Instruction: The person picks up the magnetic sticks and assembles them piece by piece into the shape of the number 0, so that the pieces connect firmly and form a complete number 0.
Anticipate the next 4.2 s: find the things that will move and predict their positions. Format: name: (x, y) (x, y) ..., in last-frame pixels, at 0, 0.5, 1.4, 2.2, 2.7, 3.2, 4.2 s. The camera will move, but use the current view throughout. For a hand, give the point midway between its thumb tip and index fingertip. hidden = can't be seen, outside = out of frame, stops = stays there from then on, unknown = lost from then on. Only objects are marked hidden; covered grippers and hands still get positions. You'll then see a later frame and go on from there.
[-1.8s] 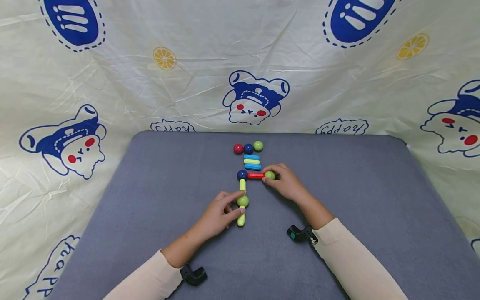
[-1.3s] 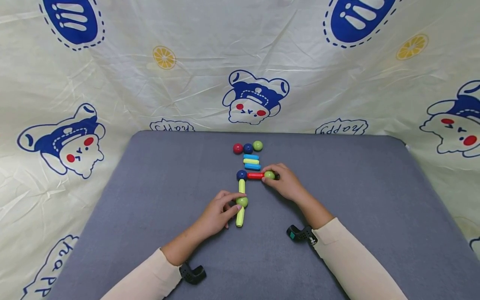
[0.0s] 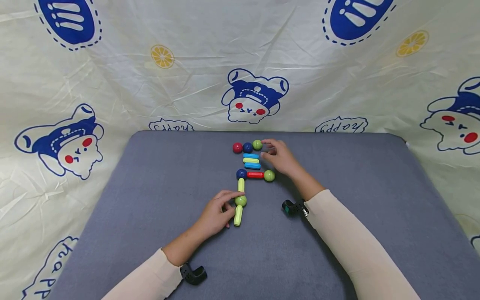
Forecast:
green magnetic ball: (257, 145) (257, 145) (263, 145) (265, 168) (259, 194) (252, 214) (238, 234)
right hand: (269, 148) (264, 144) (269, 145) (269, 167) (264, 193) (258, 213) (245, 232)

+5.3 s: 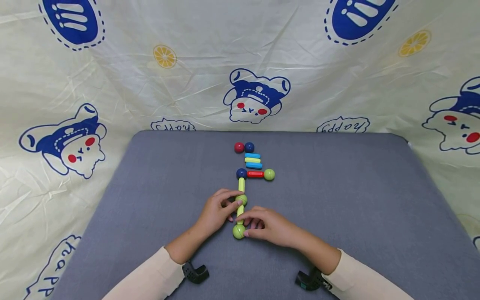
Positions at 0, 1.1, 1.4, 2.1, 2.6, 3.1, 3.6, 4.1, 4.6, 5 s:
light blue magnetic stick: (253, 165) (253, 165) (253, 165) (253, 165) (253, 165) (254, 166) (258, 162) (264, 170) (264, 192) (259, 209)
right hand: (248, 225) (266, 173) (267, 166) (265, 164) (264, 164) (265, 165) (269, 161) (275, 171) (275, 191) (270, 208)

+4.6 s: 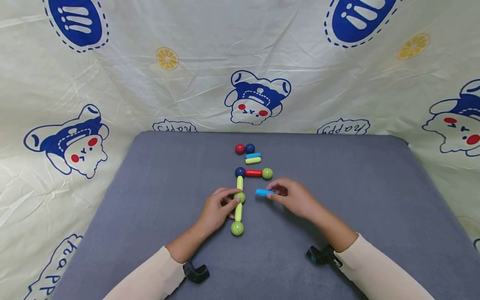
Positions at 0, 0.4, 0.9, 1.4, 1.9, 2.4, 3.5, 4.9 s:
light blue magnetic stick: (264, 193) (260, 209) (257, 220) (255, 223) stops
left hand: (250, 195) (250, 193) (250, 190) (250, 190) (250, 191) (249, 196) (250, 221) (250, 221)
right hand: (275, 192) (270, 209) (268, 219) (265, 222) (265, 222) (265, 222) (264, 221) (265, 160)

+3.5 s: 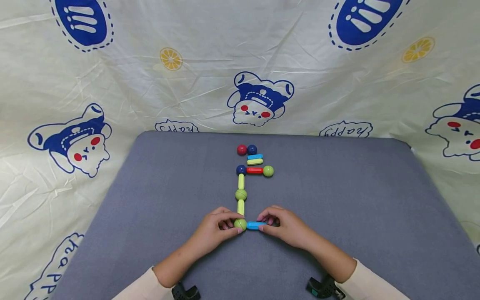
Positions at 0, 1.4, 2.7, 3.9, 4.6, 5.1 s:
dark blue magnetic ball: (252, 150) (252, 150) (252, 149) (255, 148) (262, 159) (266, 178)
right hand: (266, 223) (267, 161) (260, 149) (264, 147) (270, 159) (273, 177)

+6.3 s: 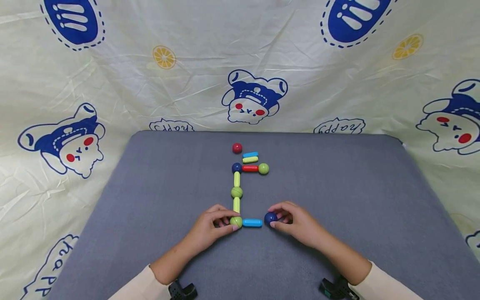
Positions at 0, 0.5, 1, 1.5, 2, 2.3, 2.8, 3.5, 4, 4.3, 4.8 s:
yellow-green magnetic stick: (251, 159) (251, 159) (251, 159) (251, 159) (251, 159) (251, 159) (251, 159) (252, 158) (253, 157) (249, 152) (243, 146)

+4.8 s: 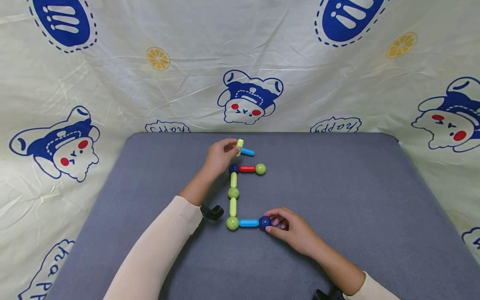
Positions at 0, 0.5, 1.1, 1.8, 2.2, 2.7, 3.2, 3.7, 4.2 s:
yellow-green magnetic stick: (239, 147) (248, 164) (257, 184) (263, 202) (264, 206) stops
left hand: (248, 145) (258, 158) (266, 179) (273, 198) (274, 201) (274, 200) (270, 192) (257, 167) (244, 149)

